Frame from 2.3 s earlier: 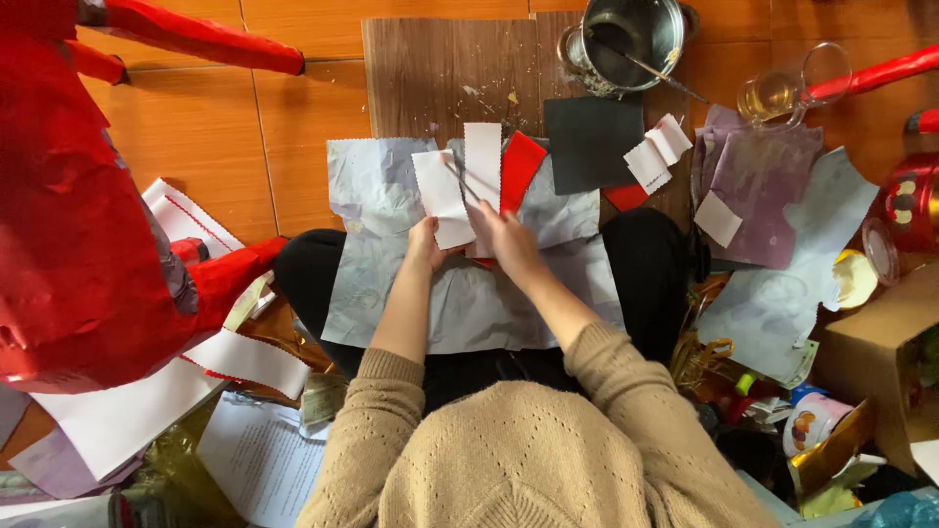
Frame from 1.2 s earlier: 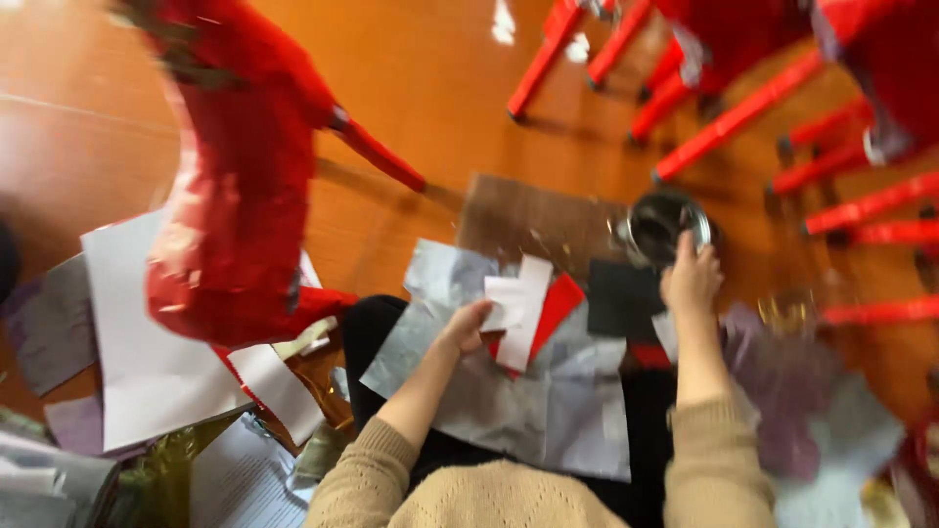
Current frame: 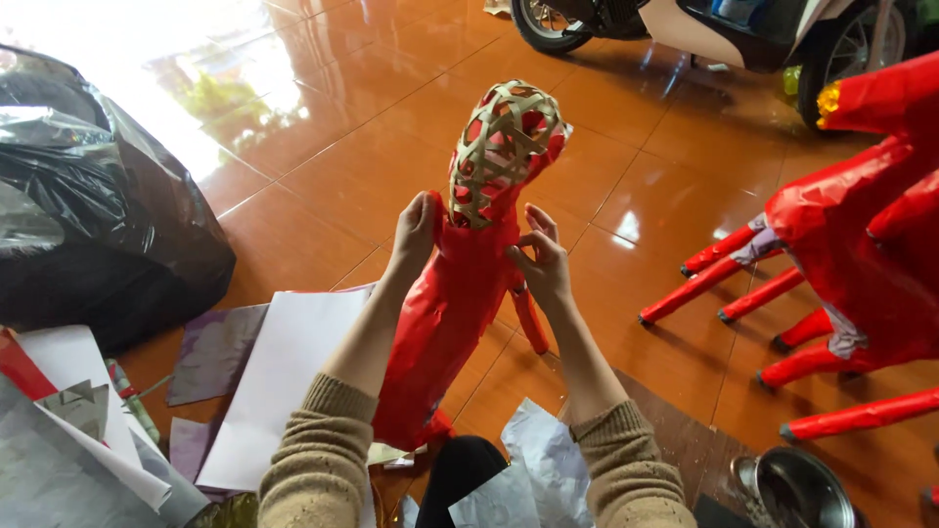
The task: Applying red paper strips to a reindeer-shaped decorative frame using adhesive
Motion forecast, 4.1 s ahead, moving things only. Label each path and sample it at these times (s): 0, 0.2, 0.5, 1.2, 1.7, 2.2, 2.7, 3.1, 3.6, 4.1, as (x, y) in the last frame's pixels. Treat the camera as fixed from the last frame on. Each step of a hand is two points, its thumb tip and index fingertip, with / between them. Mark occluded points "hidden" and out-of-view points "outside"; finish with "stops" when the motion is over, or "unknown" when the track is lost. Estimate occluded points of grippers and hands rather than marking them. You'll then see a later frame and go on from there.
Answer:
gold foil piece: hidden hidden hidden hidden hidden hidden (374, 431) (353, 468) hidden hidden
left hand: (429, 193)/(445, 212) (449, 184)/(458, 200) (464, 191)/(479, 184) (420, 201)/(432, 192) (439, 201)/(469, 197) unknown
right hand: (509, 248)/(515, 248) (496, 242)/(521, 208) (496, 243)/(523, 194) (519, 234)/(533, 196) (524, 230)/(529, 203) (612, 423)/(606, 419) outside outside outside outside

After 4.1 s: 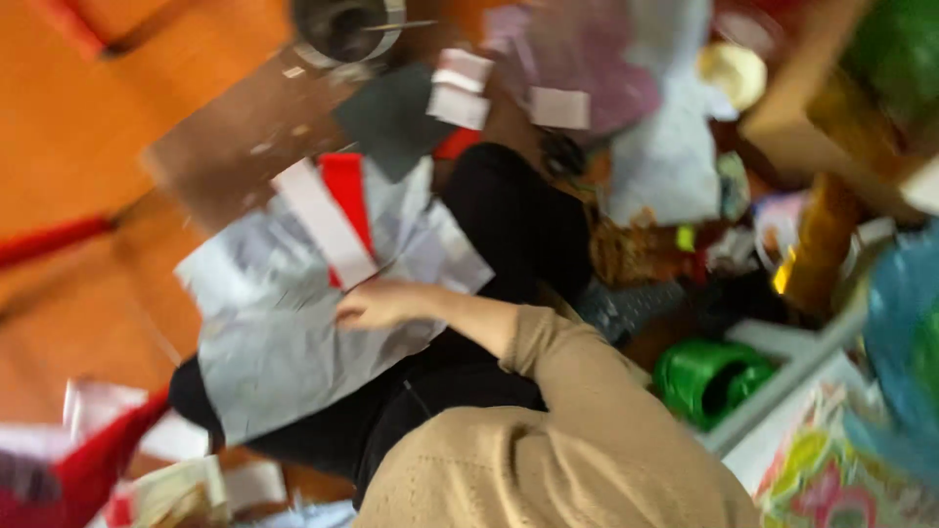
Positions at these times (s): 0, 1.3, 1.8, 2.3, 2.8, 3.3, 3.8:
short red paper strip with white back: (458, 142) (458, 142) (458, 142) (458, 142) (458, 142) (458, 142) (466, 108)
small stack of pale gold paper: hidden (744, 164) (721, 166) (719, 172) (718, 178) stops
left hand: (283, 447)/(274, 445) (397, 289)/(404, 277) (333, 293)/(337, 286) (312, 270)/(307, 273) (358, 264)/(341, 264) (340, 291)/(334, 286) (307, 289)/(312, 277)
right hand: (344, 326)/(338, 325) (752, 178)/(749, 172) (698, 172)/(712, 154) (649, 110)/(641, 96) (436, 123)/(435, 116) (446, 122)/(453, 100) (492, 88)/(499, 85)

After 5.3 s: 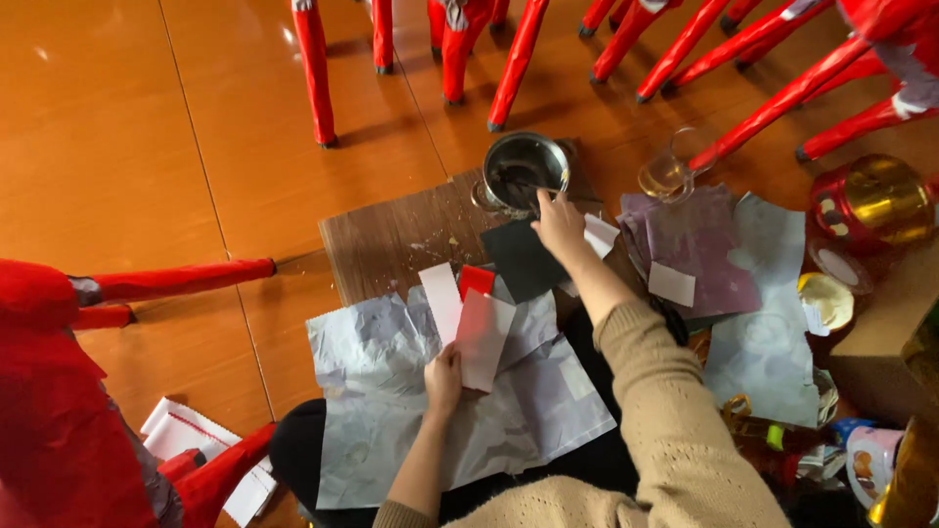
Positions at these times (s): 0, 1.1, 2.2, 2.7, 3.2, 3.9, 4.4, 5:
thin glue stick: (537, 194) (413, 322) (418, 329) (414, 325) (435, 317) (481, 254) (514, 209) (514, 209)
short red paper strip with white back: (483, 339) (417, 335) (421, 335) (422, 333) (420, 337) (410, 335) (404, 357) (70, 468)
left hand: (457, 353)/(457, 346) (429, 352)/(426, 348) (422, 357)/(425, 355) (423, 356)/(428, 352) (420, 360)/(423, 357) (405, 351)/(417, 346) (391, 357)/(401, 353) outside
right hand: (535, 224)/(541, 197) (454, 351)/(431, 339) (444, 370)/(428, 344) (441, 361)/(424, 342) (461, 359)/(445, 339) (505, 409)/(492, 391) (461, 319)/(440, 294) (169, 417)/(154, 411)

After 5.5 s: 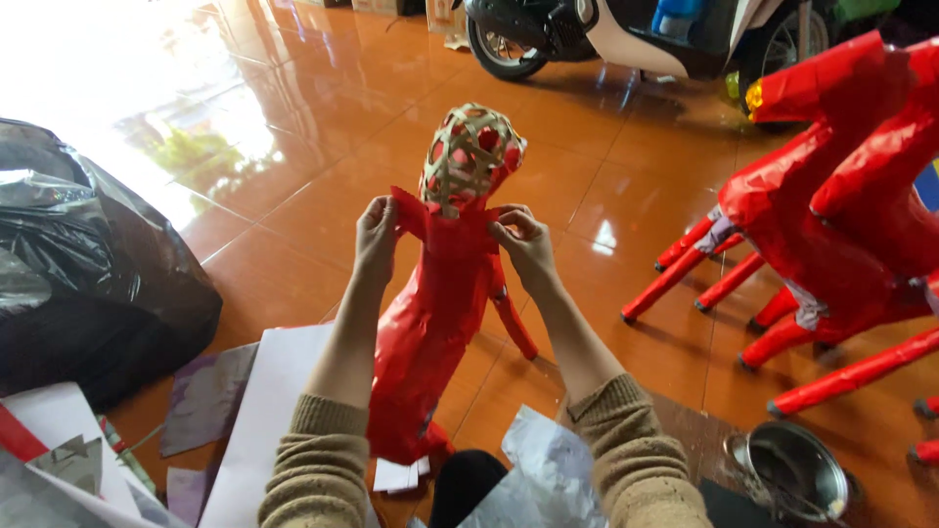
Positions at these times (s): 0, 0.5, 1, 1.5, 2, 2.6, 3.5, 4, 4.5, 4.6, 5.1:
thin glue stick: (770, 494) (770, 494) (770, 494) (770, 494) (770, 494) (770, 494) (789, 486) (747, 502) (622, 497) (620, 525) (635, 520)
short red paper strip with white back: hidden hidden hidden hidden hidden outside (602, 477) (596, 481) (595, 490) (592, 486) (592, 481)
left hand: (394, 199)/(404, 204) (424, 185)/(433, 190) (437, 194)/(433, 190) (411, 185)/(447, 214) (380, 201)/(416, 192) (622, 512)/(605, 495) (592, 499)/(592, 495) (592, 499)/(584, 490) (585, 505)/(584, 507) (583, 504)/(582, 507) (582, 492)/(580, 501)
right hand: (491, 223)/(496, 230) (480, 212)/(488, 216) (483, 210)/(473, 200) (484, 204)/(474, 188) (526, 234)/(522, 219) outside (812, 509)/(799, 503) outside outside/(634, 527) outside outside

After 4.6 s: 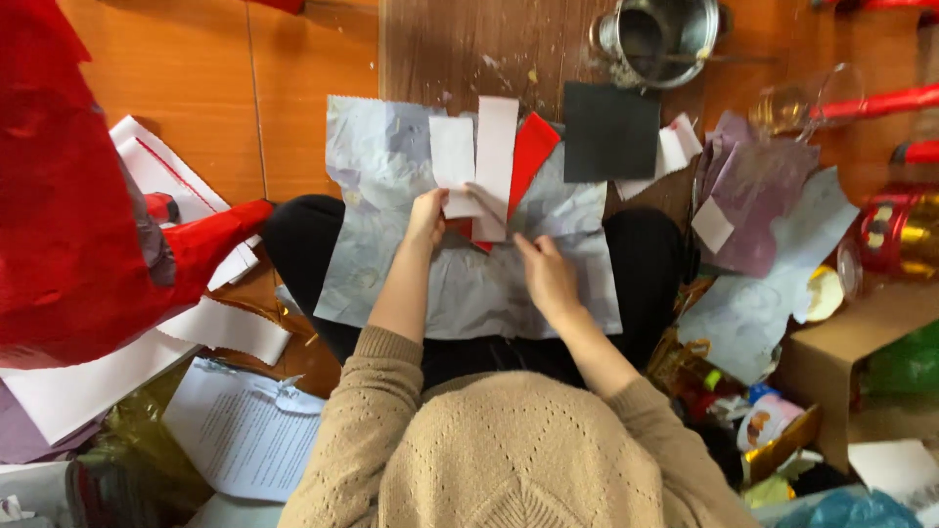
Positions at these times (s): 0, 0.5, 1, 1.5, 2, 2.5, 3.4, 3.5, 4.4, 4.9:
thin glue stick: (490, 210) (503, 208) (476, 165) (485, 177) (488, 156) (661, 57) (671, 91) stops
short red paper strip with white back: (455, 164) (452, 168) (452, 173) (452, 173) (456, 171) (474, 153) hidden hidden hidden hidden
left hand: (450, 188)/(451, 189) (445, 189)/(446, 192) (445, 194)/(446, 197) (446, 193)/(446, 196) (444, 226)/(448, 194) (471, 178)/(470, 174) unknown
right hand: (522, 256)/(513, 238) (531, 263)/(520, 238) (504, 218)/(490, 188) (510, 229)/(498, 201) (511, 218)/(504, 186) (633, 126)/(642, 80) unknown

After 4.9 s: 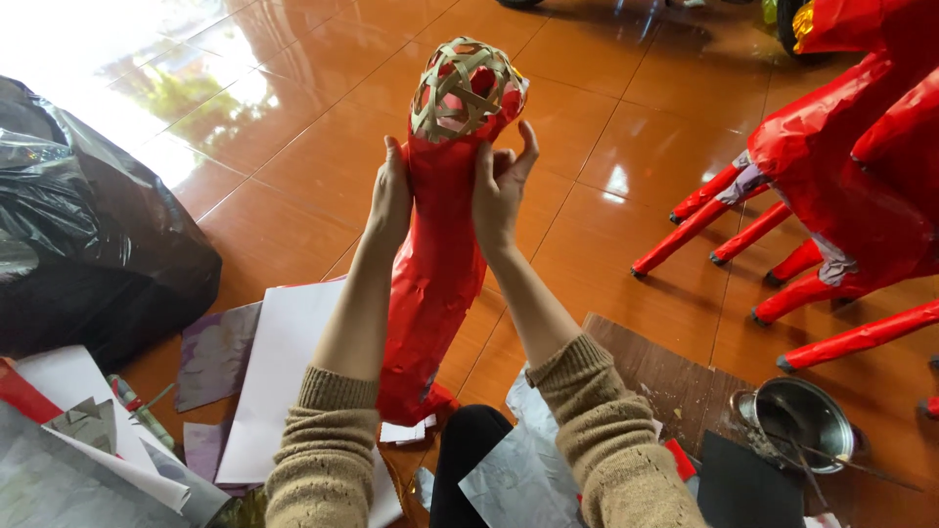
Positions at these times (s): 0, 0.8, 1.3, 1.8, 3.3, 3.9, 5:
thin glue stick: (807, 469) (807, 469) (807, 469) (807, 469) (641, 452) (610, 527) (636, 436)
long white-backed paper strip: (631, 462) (631, 462) (624, 460) (634, 456) (595, 438) (590, 438) (599, 438)
left hand: (393, 145)/(430, 164) (576, 360)/(583, 356) (606, 478)/(612, 477) (608, 491)/(606, 489) (585, 470)/(585, 470) (578, 473)/(580, 474) (585, 496)/(587, 495)
right hand: (487, 145)/(520, 126) (637, 496)/(631, 483) (606, 527)/(614, 500) (623, 519)/(621, 518) (664, 488)/(656, 472) outside (646, 492)/(640, 460)

